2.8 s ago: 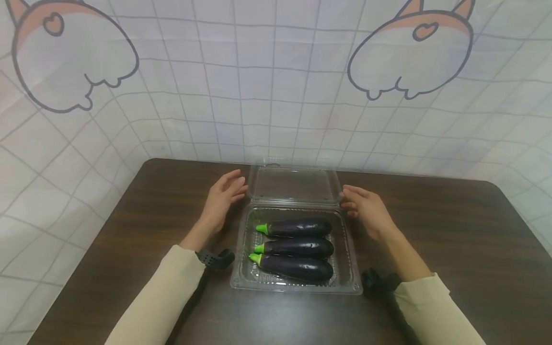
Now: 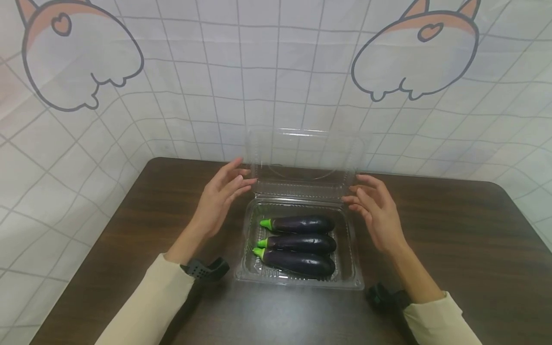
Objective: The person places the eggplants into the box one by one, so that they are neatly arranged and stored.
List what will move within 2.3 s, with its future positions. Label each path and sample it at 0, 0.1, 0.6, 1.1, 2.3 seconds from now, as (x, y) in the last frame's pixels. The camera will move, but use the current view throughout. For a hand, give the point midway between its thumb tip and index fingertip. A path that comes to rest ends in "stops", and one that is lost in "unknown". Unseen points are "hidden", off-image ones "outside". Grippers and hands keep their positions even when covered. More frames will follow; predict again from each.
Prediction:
clear plastic clamshell box: (301, 203) (301, 203) (301, 208) (301, 214) (300, 231)
left hand: (243, 170) (244, 171) (240, 177) (238, 192) (231, 223)
right hand: (354, 184) (354, 185) (358, 193) (363, 204) (364, 226)

